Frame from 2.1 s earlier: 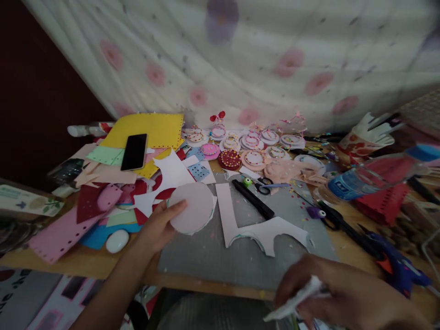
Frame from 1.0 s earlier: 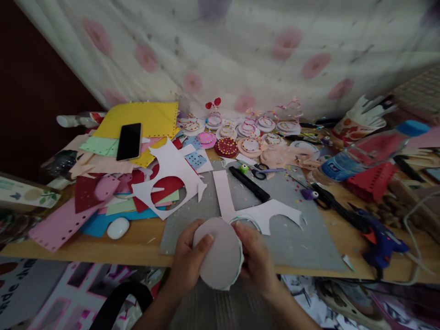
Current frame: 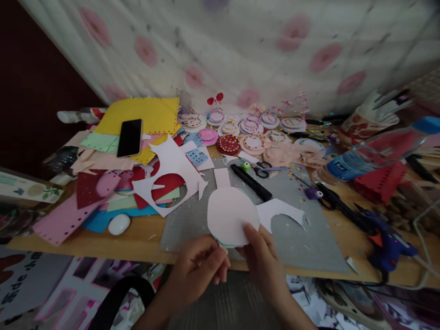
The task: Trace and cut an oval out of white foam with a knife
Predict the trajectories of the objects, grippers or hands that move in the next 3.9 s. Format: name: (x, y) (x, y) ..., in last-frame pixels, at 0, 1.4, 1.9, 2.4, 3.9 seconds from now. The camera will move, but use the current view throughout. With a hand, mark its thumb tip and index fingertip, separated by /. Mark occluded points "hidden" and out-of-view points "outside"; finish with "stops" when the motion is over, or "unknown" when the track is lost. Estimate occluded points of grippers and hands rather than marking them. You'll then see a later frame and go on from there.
white foam oval: (232, 217) (222, 226) (228, 222) (218, 240) (139, 247)
left hand: (225, 247)/(225, 268) (214, 247)/(214, 266) (148, 230)/(152, 248) (137, 272)/(142, 250) (136, 238)/(142, 236)
right hand: (245, 223)/(240, 241) (232, 238)/(235, 274) (237, 234)/(241, 269) (217, 266)/(221, 283) (230, 148)/(217, 146)

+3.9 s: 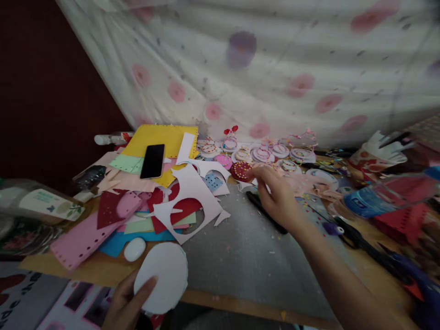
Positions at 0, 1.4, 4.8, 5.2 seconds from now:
white foam oval: (162, 277) (227, 213) (230, 218) (225, 210)
black utility knife: (267, 213) (276, 200) (259, 221) (272, 211)
left hand: (161, 266)/(162, 263) (228, 189)/(229, 205) (233, 194)/(232, 212) (225, 190)/(228, 206)
right hand: (257, 180)/(244, 178) (274, 211)/(279, 206) (266, 229)/(256, 213) (271, 216)/(264, 204)

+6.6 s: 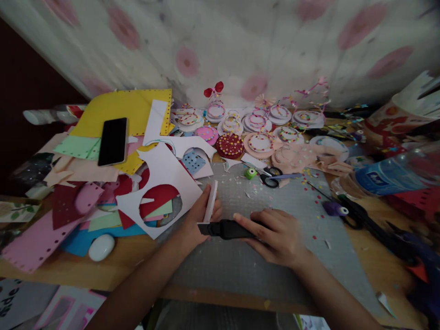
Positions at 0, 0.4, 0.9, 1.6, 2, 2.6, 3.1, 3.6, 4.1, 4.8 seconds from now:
white foam oval: (211, 203) (215, 194) (215, 193) (216, 200) (224, 210) (215, 251) (214, 265) (217, 277) (209, 281) (208, 285)
black utility knife: (232, 229) (257, 203) (248, 212) (263, 193) (270, 191) (253, 199) (266, 259) (250, 290) (260, 284) (252, 290)
left hand: (213, 183)/(214, 200) (216, 195)/(206, 217) (214, 191)/(205, 217) (213, 205)/(208, 222) (226, 217)/(227, 207) (219, 254)/(218, 255) (218, 268)/(221, 247) (214, 277)/(222, 256) (212, 278)/(219, 261) (210, 282)/(216, 264)
right hand: (243, 235)/(232, 216) (254, 213)/(254, 198) (249, 220)/(249, 210) (261, 204)/(261, 195) (265, 201)/(255, 198) (245, 218)/(241, 209) (269, 274)/(259, 241) (271, 320)/(246, 279) (275, 298)/(254, 262) (270, 304)/(246, 266)

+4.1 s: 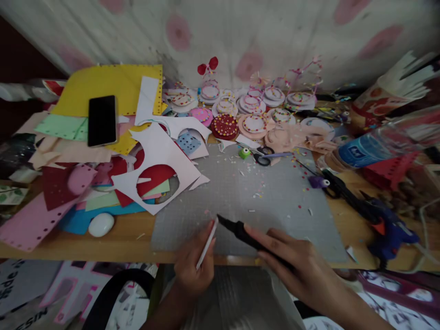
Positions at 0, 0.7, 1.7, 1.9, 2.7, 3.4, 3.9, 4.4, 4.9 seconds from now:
white foam oval: (207, 243) (205, 246) (222, 235) (216, 239) (212, 221) (215, 223) (215, 225) (210, 226) (222, 236)
black utility knife: (251, 240) (245, 245) (251, 214) (243, 222) (236, 234) (241, 233) (242, 237) (271, 209) (246, 210)
left hand: (209, 242)/(216, 225) (207, 245)/(213, 228) (220, 235)/(218, 219) (222, 245)/(220, 231) (213, 222)/(219, 210) (214, 225)/(223, 208) (214, 229)/(222, 210) (212, 227)/(218, 215) (226, 239)/(231, 233)
right hand: (264, 250)/(246, 223) (260, 255)/(239, 227) (242, 232)/(247, 197) (240, 235)/(235, 204) (253, 250)/(234, 224) (262, 249)/(241, 221) (265, 250)/(242, 222) (274, 215)/(262, 193) (241, 221)/(233, 194)

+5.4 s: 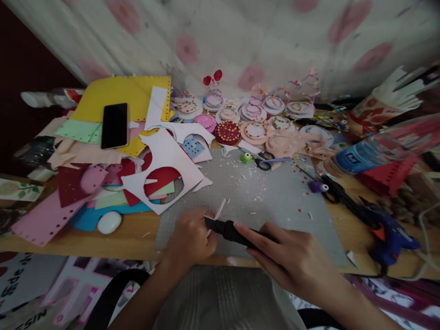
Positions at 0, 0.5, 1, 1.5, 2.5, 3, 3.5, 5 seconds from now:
black utility knife: (237, 235) (265, 208) (253, 219) (254, 213) (238, 217) (236, 224) (234, 228) (241, 234)
right hand: (254, 250)/(237, 224) (270, 220)/(258, 199) (261, 229)/(247, 207) (264, 221)/(250, 201) (247, 229)/(236, 206) (252, 233)/(239, 211) (248, 241)/(233, 218) (257, 244)/(240, 220)

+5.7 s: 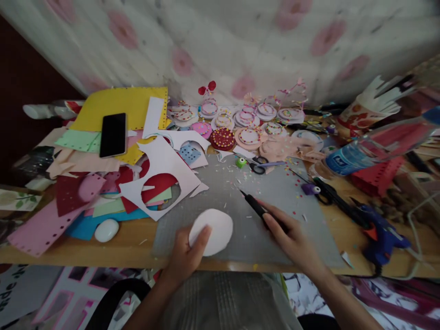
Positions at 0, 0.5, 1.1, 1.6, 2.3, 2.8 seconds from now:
white foam oval: (211, 232) (214, 223) (199, 220) (201, 232) stops
black utility knife: (264, 214) (247, 206) (256, 227) (264, 219) (261, 230) (259, 226)
left hand: (207, 226)/(204, 241) (198, 228)/(224, 237) (207, 222)/(198, 252) (202, 231)/(192, 263) (200, 235)/(188, 269) (205, 235)/(190, 267)
right hand: (262, 217)/(254, 203) (235, 221)/(234, 204) (252, 235)/(246, 210) (264, 230)/(262, 205) (263, 239)/(256, 214) (263, 237)/(254, 214)

